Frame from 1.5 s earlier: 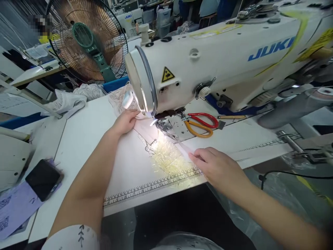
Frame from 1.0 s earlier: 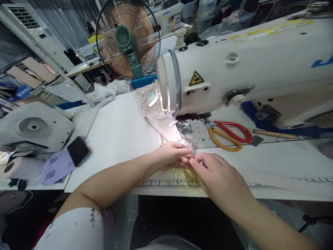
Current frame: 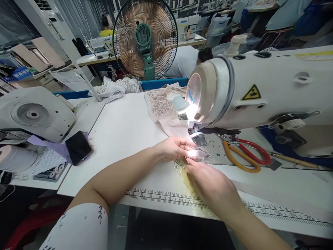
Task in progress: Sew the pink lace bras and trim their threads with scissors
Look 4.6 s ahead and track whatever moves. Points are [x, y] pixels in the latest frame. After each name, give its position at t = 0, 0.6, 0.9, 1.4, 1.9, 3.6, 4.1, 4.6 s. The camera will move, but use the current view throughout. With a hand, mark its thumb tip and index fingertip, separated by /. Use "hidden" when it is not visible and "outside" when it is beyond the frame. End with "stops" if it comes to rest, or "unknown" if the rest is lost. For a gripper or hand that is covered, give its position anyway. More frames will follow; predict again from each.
pink elastic strip: [200, 157] [198, 168] [194, 168] [195, 167] [195, 168] [206, 163] [210, 173] [215, 184]
left hand: [192, 158]/[196, 148] [183, 158]/[193, 150] [179, 155]/[186, 153] [180, 155]/[186, 153] [180, 155]/[187, 153] [183, 150]/[189, 149] [184, 146]/[182, 146] [172, 146]/[171, 147]
right hand: [196, 173]/[186, 166] [193, 151]/[197, 159] [192, 150]/[197, 160] [194, 152]/[197, 161] [193, 152]/[198, 162] [197, 156]/[197, 156] unknown

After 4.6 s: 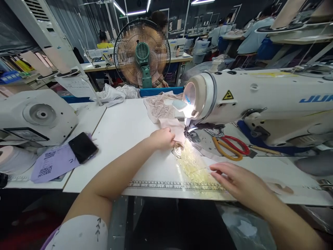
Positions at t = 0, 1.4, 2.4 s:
pink lace bra: [164, 113] [155, 120] [144, 116]
pink elastic strip: [211, 167] [224, 158] [224, 158]
left hand: [173, 142]/[171, 144] [152, 112]/[153, 115] [141, 127]/[141, 122]
right hand: [211, 173]/[209, 171] [191, 159]/[191, 167] [166, 145]/[165, 131]

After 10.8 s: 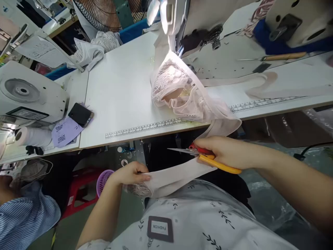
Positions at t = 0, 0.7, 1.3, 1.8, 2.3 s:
pink lace bra: [164, 181] [179, 174] [183, 171] [185, 172] [176, 173]
red and orange scissors: [202, 155] [191, 151] [183, 144] [181, 148] [212, 179]
left hand: [151, 178]/[144, 180] [178, 162]/[174, 162] [178, 157]/[171, 158] [183, 157]/[182, 159] [178, 156]/[176, 160]
right hand: [198, 160]/[208, 157] [190, 154]/[201, 151] [184, 152]/[194, 148] [186, 152]/[193, 148] [208, 196]/[220, 194]

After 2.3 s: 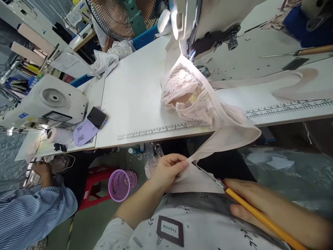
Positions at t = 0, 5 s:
pink lace bra: [187, 179] [196, 175]
red and orange scissors: [229, 190] [278, 173]
left hand: [189, 162]/[187, 166] [171, 171]/[171, 172]
right hand: [223, 208]/[239, 209] [257, 169]/[259, 171]

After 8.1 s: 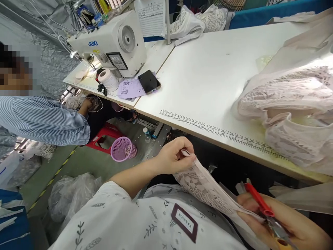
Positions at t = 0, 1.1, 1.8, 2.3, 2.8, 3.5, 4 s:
pink lace bra: [206, 186] [214, 189] [214, 189] [208, 182] [198, 177] [197, 176] [196, 175]
red and orange scissors: [271, 219] [292, 197] [299, 177] [281, 175] [248, 190] [247, 188] [244, 187]
left hand: [196, 157]/[189, 155] [230, 181]/[221, 176] [232, 180]/[227, 177] [228, 168]/[215, 169] [223, 164]/[205, 163] [219, 163]/[208, 161] [217, 162]/[207, 161]
right hand: [240, 213]/[242, 212] [233, 177]/[251, 185] [240, 167]/[258, 175] [250, 186]/[246, 179] [233, 197]/[248, 200] [232, 190]/[254, 202] [227, 186]/[255, 199]

